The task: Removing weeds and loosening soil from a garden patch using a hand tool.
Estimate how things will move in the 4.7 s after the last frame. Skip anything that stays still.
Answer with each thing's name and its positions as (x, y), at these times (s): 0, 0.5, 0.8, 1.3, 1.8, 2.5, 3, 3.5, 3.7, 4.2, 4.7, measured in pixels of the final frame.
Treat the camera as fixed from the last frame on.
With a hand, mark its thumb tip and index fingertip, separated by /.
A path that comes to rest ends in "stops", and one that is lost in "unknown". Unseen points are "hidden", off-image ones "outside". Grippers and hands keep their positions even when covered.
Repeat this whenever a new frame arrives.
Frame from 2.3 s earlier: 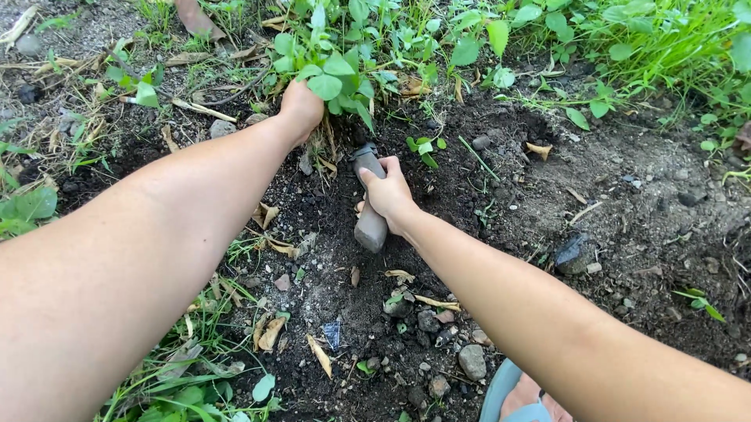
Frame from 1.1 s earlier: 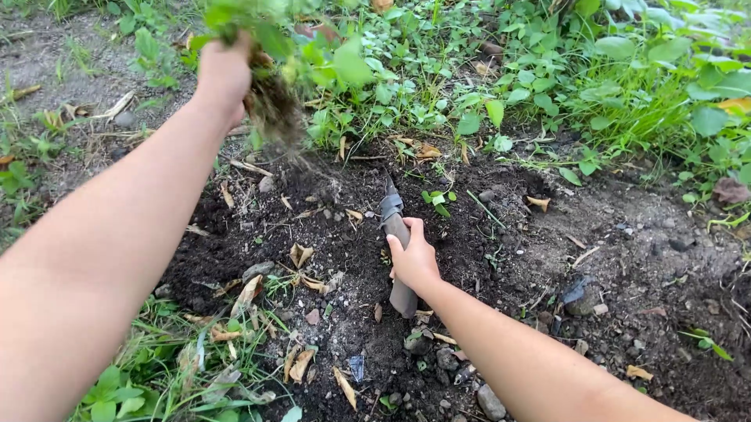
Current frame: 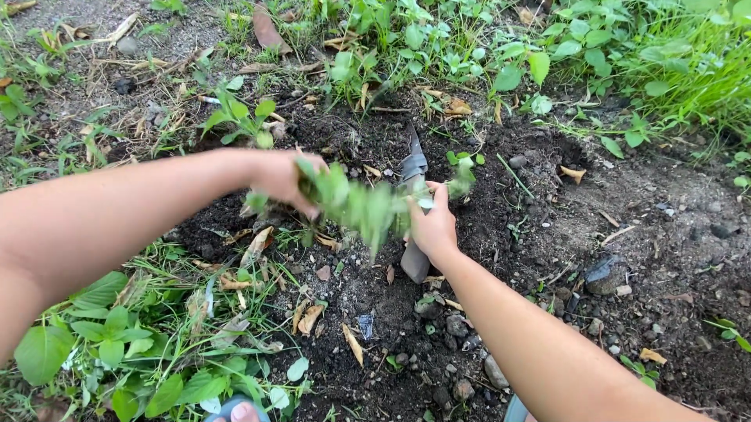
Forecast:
wooden-handled digging knife: (415, 197) (419, 197) (419, 197) (417, 195) (417, 194) (419, 194) (418, 193) (422, 200) (421, 197) (423, 188) (429, 140)
leafy weed bunch with long stems and roots: (334, 193) (311, 182) (298, 275) (191, 269) hidden hidden hidden hidden hidden hidden hidden
tangled pile of weeds: (158, 334) (158, 334) (158, 334) (158, 334) (121, 370) (169, 375) (220, 248) (324, 169) (319, 175) stops
left hand: (320, 217)/(333, 191) (298, 218)/(297, 192) (267, 262)/(290, 252) (176, 277)/(198, 231) (139, 376)/(126, 300) outside/(168, 342) outside/(288, 382) outside outside/(210, 380) (226, 348)/(231, 340) (280, 150)/(290, 142)
right hand: (409, 200)/(425, 188) (411, 200)/(427, 189) (410, 198)/(428, 183) (408, 203)/(423, 189) (409, 205)/(424, 189) (410, 205)/(426, 188) (410, 203)/(426, 186) (415, 205)/(432, 188) (415, 209)/(432, 192) (415, 205)/(430, 188) (432, 162)/(450, 132)

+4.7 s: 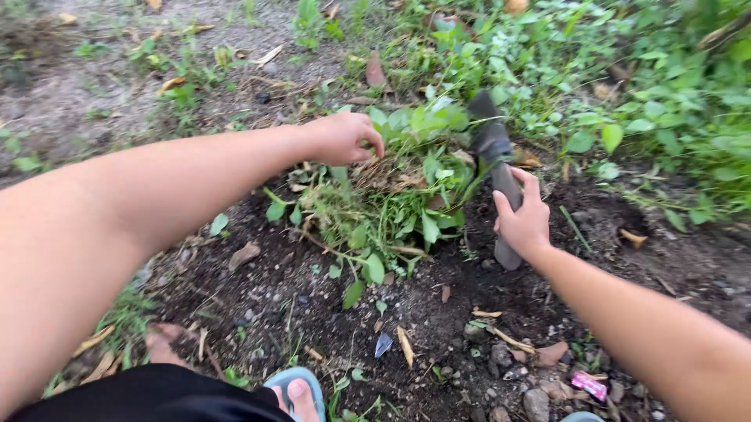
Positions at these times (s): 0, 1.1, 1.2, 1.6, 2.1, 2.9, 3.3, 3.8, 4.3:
wooden-handled digging knife: (500, 173) (504, 165) (500, 165) (495, 171) (499, 171) (459, 178) (449, 178) (447, 174) (449, 169)
small leafy weed clump: hidden (449, 118) (449, 118) (449, 118) (443, 112) (431, 103) (429, 96) (442, 51) (403, 103)
left hand: (369, 164)/(378, 159) (414, 160)/(412, 164) (420, 165)/(415, 167) (424, 156)/(420, 156) (426, 132)/(422, 118) (416, 118)/(416, 112) (425, 113)/(423, 109) (442, 33)/(442, 34) (411, 112)/(414, 82)
right hand: (501, 193)/(520, 170) (509, 180)/(504, 162) (502, 179)/(497, 157) (502, 181)/(499, 169) (503, 183)/(498, 181) (451, 179)/(453, 180) (445, 166)/(443, 179) (438, 169)/(441, 172) (441, 165)/(445, 170)

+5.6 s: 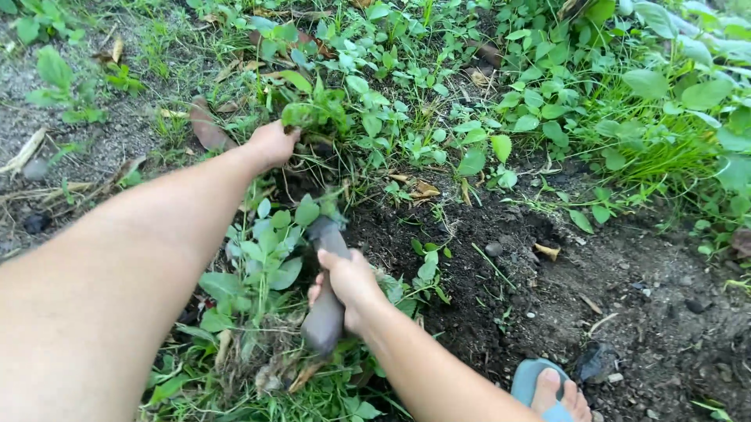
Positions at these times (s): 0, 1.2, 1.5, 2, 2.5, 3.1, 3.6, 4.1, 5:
wooden-handled digging knife: (331, 252) (331, 254) (333, 275) (350, 270) (362, 257) (347, 208) (365, 216) (361, 220) (355, 211)
thick bunch of broadleaf weeds: (317, 115) (366, 179) (359, 154) (317, 93) (337, 122) (343, 106) (305, 92) (350, 127) (339, 95)
left hand: (304, 137)/(296, 133) (344, 179)/(353, 168) (347, 171)/(344, 162) (327, 104)/(328, 108) (330, 143)/(318, 122) (342, 124)/(336, 117) (320, 99)/(319, 98) (346, 148)/(334, 127) (340, 110)/(329, 101)
right hand: (321, 253)/(328, 254) (326, 243)/(321, 253) (325, 267)/(330, 274) (340, 264)/(348, 267) (351, 255)/(359, 261) (339, 200)/(345, 206) (352, 220)/(368, 210) (351, 221)/(367, 213) (349, 205)/(352, 214)

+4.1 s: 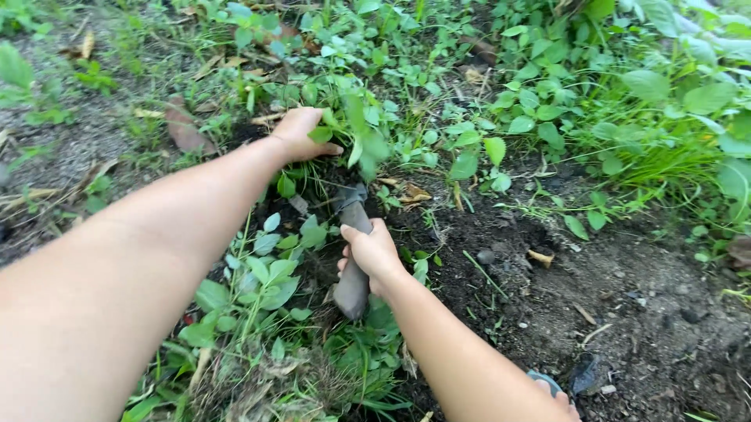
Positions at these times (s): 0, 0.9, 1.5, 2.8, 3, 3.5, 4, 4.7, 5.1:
wooden-handled digging knife: (354, 229) (348, 219) (345, 207) (359, 211) (359, 212) (365, 213) (335, 142) (337, 133) (336, 120)
thick bunch of broadleaf weeds: (346, 127) (334, 91) (369, 114) (269, 82) (274, 115) (248, 116) (286, 287) (258, 304) (258, 304)
left hand: (341, 149)/(329, 126) (335, 109)/(324, 98) (356, 127)/(352, 105) (289, 61)/(294, 82) (288, 125)/(292, 126) (269, 123)/(262, 125) (280, 269)/(302, 265) (259, 194)/(267, 183) (278, 150)/(273, 146)
right hand: (344, 230)/(361, 220) (342, 213)/(345, 221) (335, 204)/(339, 208) (346, 218)/(368, 201) (346, 222)/(369, 204) (353, 224)/(374, 206) (348, 180)/(360, 153) (349, 158)/(350, 130) (346, 150)/(349, 128)

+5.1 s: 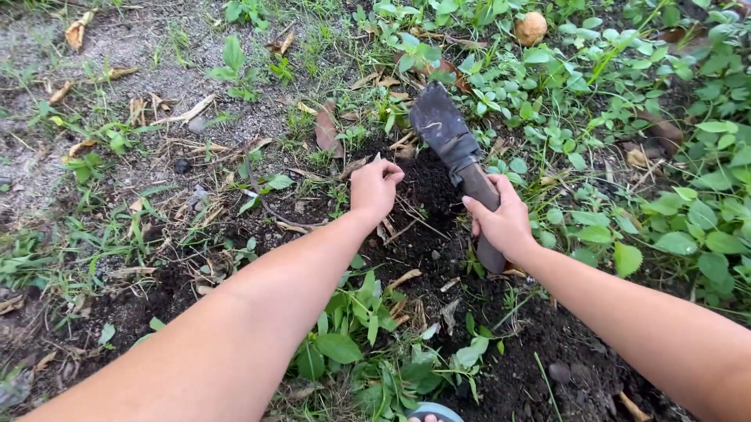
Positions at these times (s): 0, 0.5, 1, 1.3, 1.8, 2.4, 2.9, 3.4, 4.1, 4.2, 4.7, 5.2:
wooden-handled digging knife: (467, 170) (466, 176) (461, 179) (455, 179) (462, 225) (397, 232) (387, 235) (403, 238) (399, 223) (399, 221) (401, 222) (424, 218)
small grassy weed tuft: hidden hidden hidden hidden (327, 160) (369, 139) (371, 150) (359, 138) (348, 128) (345, 115) (279, 114) hidden
left hand: (402, 176)/(398, 170) (423, 227)/(427, 216) (314, 207)/(307, 185) (374, 213)/(380, 190) (304, 142)/(300, 139) (365, 149)/(361, 142) (379, 161)/(372, 139) (364, 148)/(363, 142) (361, 135)/(358, 124) (354, 115)/(353, 107) (268, 111)/(277, 105) (307, 214)/(314, 169)
right hand: (465, 201)/(476, 182) (464, 200)/(475, 183) (461, 207)/(470, 184) (456, 208)/(464, 187) (475, 234)/(476, 234) (387, 226)/(390, 234) (378, 235)/(383, 245) (394, 249)/(401, 240) (387, 230)/(397, 220) (388, 231)/(398, 223) (390, 230)/(399, 218) (432, 213)/(433, 221)

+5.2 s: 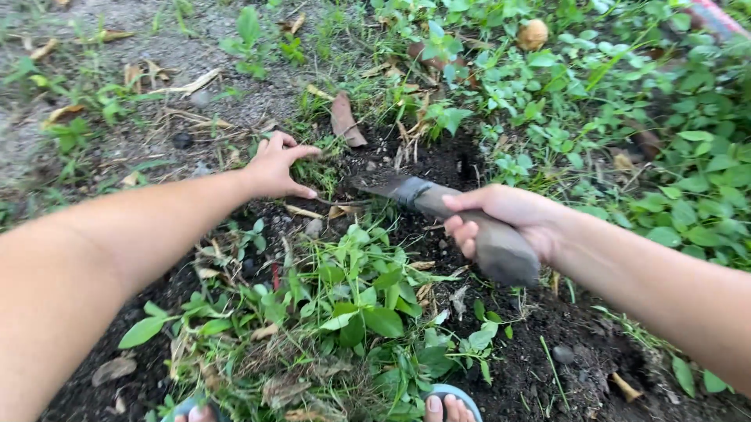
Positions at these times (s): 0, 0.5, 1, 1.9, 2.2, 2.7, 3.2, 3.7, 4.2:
wooden-handled digging knife: (437, 203) (358, 256) (357, 254) (324, 238) (326, 249) (332, 267) (336, 262) (329, 186) (328, 170)
grass clump with soil-covered roots: (319, 166) (329, 164) (334, 185) (321, 130) (312, 164) hidden hidden hidden hidden
thin weed sprigs: hidden hidden hidden hidden hidden (341, 155) (303, 103) (318, 110) (313, 98)
left hand: (311, 201)/(318, 156) (317, 173)/(322, 164) (336, 202)/(342, 160) (323, 104)/(328, 111) (307, 165)/(317, 156) (335, 160)/(346, 148) (317, 116)/(304, 97) (327, 121)/(317, 110) (323, 110)/(311, 105)
right hand: (445, 197)/(445, 206) (361, 260)/(366, 269) (348, 255)/(354, 262) (309, 239)/(322, 233) (314, 255)/(324, 251) (318, 270)/(329, 267) (323, 265)/(335, 262) (327, 181)/(329, 191) (316, 173)/(329, 169)

